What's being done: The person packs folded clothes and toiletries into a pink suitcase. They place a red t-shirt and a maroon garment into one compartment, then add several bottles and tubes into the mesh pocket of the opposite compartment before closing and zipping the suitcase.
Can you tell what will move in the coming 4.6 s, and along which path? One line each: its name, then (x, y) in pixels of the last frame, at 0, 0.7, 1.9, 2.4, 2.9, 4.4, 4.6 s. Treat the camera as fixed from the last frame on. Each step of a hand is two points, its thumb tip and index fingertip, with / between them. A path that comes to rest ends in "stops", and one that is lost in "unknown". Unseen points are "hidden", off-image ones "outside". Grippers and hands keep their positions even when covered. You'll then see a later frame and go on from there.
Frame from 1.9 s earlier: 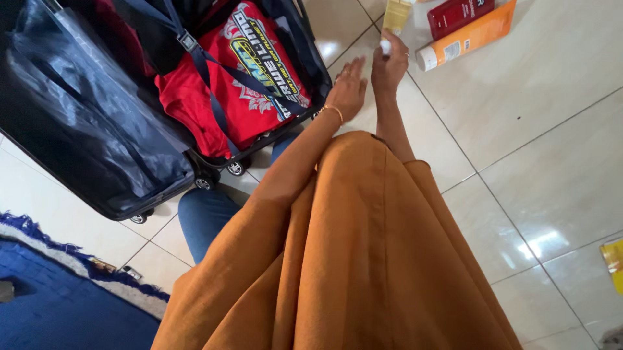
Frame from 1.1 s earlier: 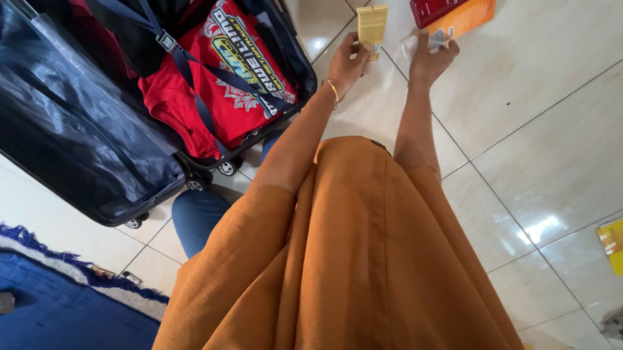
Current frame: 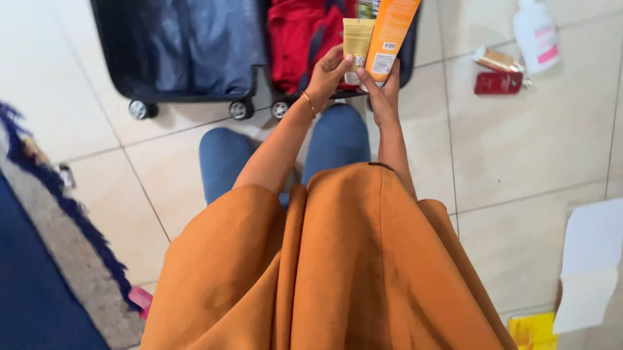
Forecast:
small yellow tube: (356, 47) (221, 20) outside outside outside (236, 25) (245, 26)
large orange tube: (391, 35) outside outside outside outside outside outside
blue-grey suitcase divider with mesh pocket: (200, 44) (200, 44) outside outside outside outside outside
left hand: (351, 56)/(354, 45) (230, 35)/(236, 27) (213, 53)/(206, 46) (200, 40)/(195, 41) (203, 17)/(210, 16) (254, 46)/(242, 24) (263, 46)/(247, 30)
right hand: (360, 69)/(379, 52) (231, 42)/(242, 26) (200, 15)/(213, 7) (191, 12)/(199, 9) (213, 19)/(230, 1) (247, 7)/(255, 6) outside

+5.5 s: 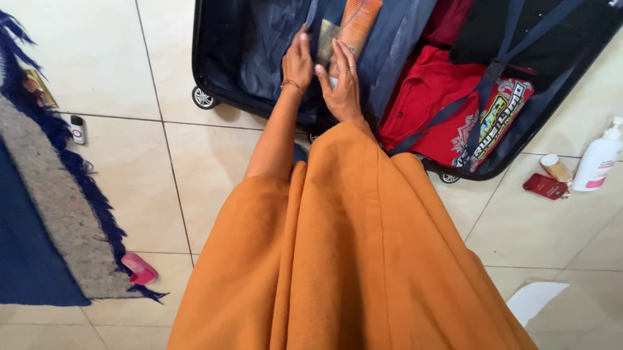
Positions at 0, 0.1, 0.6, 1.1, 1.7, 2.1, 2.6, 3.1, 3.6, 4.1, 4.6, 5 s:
large orange tube: (356, 29) (361, 49) stops
red perfume bottle: (545, 187) (545, 187) (545, 187) (545, 187) (545, 187) (545, 187) (545, 211) (520, 201) (535, 193) (487, 139) (436, 102) (414, 79)
beige spray bottle: (556, 168) (556, 168) (556, 168) (556, 168) (556, 168) (556, 168) (564, 197) (528, 183) (517, 160) (462, 114) (411, 107) (384, 92)
blue-grey suitcase divider with mesh pocket: (350, 49) (337, 45) stops
left hand: (307, 36)/(306, 22) (307, 35)/(300, 17) (369, 79)/(370, 45) (446, 145)/(465, 118) (512, 196)/(536, 179) (533, 206)/(555, 193) (543, 186)/(573, 187) (515, 199)/(526, 177) (498, 182)/(510, 162) (431, 130)/(444, 99) (339, 68)/(321, 47) (349, 86)/(361, 77)
right hand: (321, 67)/(337, 40) (329, 63)/(343, 36) (380, 82)/(404, 59) (459, 147)/(492, 133) (514, 191)/(546, 193) (530, 206)/(551, 215) (553, 209)/(550, 225) (520, 205)/(527, 208) (552, 199)/(545, 183) (505, 143)/(499, 118) (447, 99)/(424, 83) (420, 70)/(403, 57)

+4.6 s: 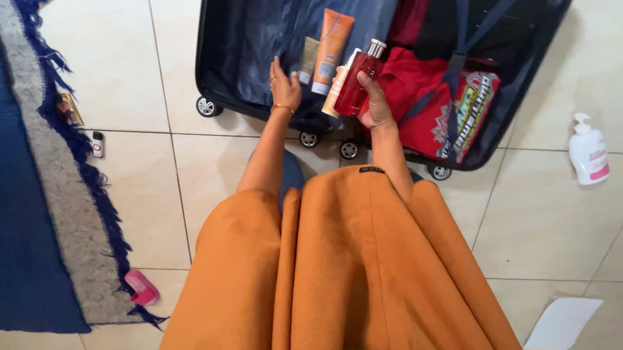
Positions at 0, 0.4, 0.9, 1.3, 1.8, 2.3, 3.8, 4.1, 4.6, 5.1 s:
red perfume bottle: (358, 83) (335, 64) (325, 55) (317, 69) (325, 76) (325, 69) (350, 28) stops
beige spray bottle: (338, 87) (313, 78) (305, 85) hidden hidden hidden (310, 78) stops
blue-grey suitcase divider with mesh pocket: (316, 49) (316, 49) (346, 46) (347, 48) (344, 51) (340, 53) (336, 44) stops
left hand: (292, 70)/(273, 53) (306, 87)/(315, 78) (330, 104)/(330, 102) (318, 103)/(311, 99) (324, 81)/(311, 73) (322, 74)/(310, 67) (289, 61)/(278, 38) (371, 73)/(369, 42) (491, 139)/(511, 116) (581, 183)/(599, 168)
right hand: (361, 76)/(347, 68) (333, 53)/(324, 46) (317, 37)/(315, 42) (303, 63)/(323, 56) (320, 61)/(328, 57) (343, 50)/(348, 51) (340, 78)/(344, 54) (372, 76)/(391, 54) (499, 131)/(534, 123) (577, 174)/(617, 175)

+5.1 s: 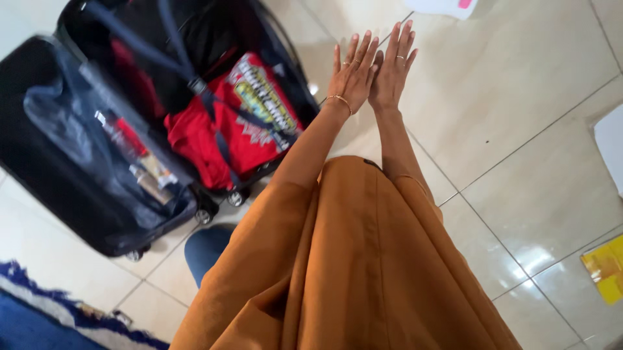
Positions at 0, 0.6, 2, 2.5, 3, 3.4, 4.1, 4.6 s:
white and pink pump bottle: (444, 6) outside (184, 135) (121, 178) (120, 187) (125, 176) (152, 109) (134, 121)
blue-grey suitcase divider with mesh pocket: (107, 156) (107, 156) (107, 156) (107, 156) (107, 156) (151, 140) (98, 160) (154, 141)
left hand: (374, 66)/(376, 38) (428, 36)/(433, 5) (194, 144)/(192, 133) (121, 179)/(117, 181) (123, 187)/(114, 192) (127, 176)/(122, 180) (133, 108)/(134, 112) (126, 160)/(128, 159)
right hand: (377, 53)/(400, 25) (442, 18)/outside (192, 165)/(182, 121) (152, 164)/(149, 157) (149, 177)/(144, 159) (133, 158)/(134, 153) (97, 181)/(92, 167) (140, 173)/(125, 164)

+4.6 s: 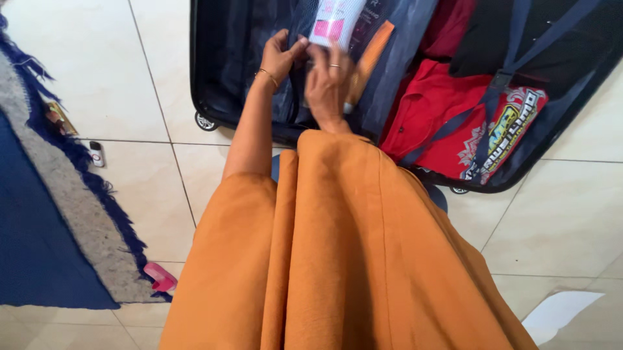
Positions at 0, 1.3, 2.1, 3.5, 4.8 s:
white and pink pump bottle: (337, 17) (337, 17) outside outside outside
blue-grey suitcase divider with mesh pocket: (350, 58) (337, 52) outside outside outside
left hand: (304, 41)/(301, 40) (292, 96)/(286, 85) outside outside (250, 55)/(248, 60)
right hand: (315, 70)/(313, 49) (306, 78)/(302, 53) outside outside (248, 40)/(240, 33)

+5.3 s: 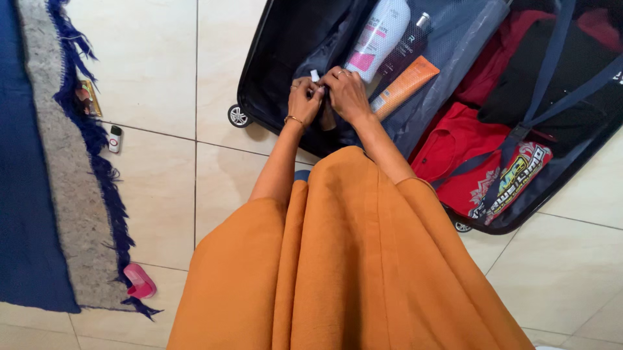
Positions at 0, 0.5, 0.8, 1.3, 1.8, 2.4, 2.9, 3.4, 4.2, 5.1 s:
beige spray bottle: (325, 109) (323, 101) (330, 105) (354, 110) (340, 119) (345, 111) (349, 104) (351, 109) (354, 116) hidden
blue-grey suitcase divider with mesh pocket: (399, 68) (398, 77) (391, 76) (393, 82) (385, 87) (387, 91) (382, 93) (383, 97) (385, 96) (419, 75)
left hand: (319, 88)/(314, 86) (314, 91)/(303, 81) (298, 92)/(290, 88) (298, 94)/(291, 81) (332, 97)/(323, 87) (338, 89)/(336, 96) (321, 89)/(323, 72) (334, 84)/(332, 80) (323, 114)/(302, 91) (379, 120)/(386, 104)
right hand: (329, 86)/(324, 78) (321, 101)/(324, 83) (324, 107)/(320, 86) (346, 102)/(356, 85) (340, 98)/(347, 101) (343, 98)/(345, 95) (346, 109)/(354, 98) (351, 91)/(354, 92) (361, 90)/(363, 83) (384, 84)/(398, 77)

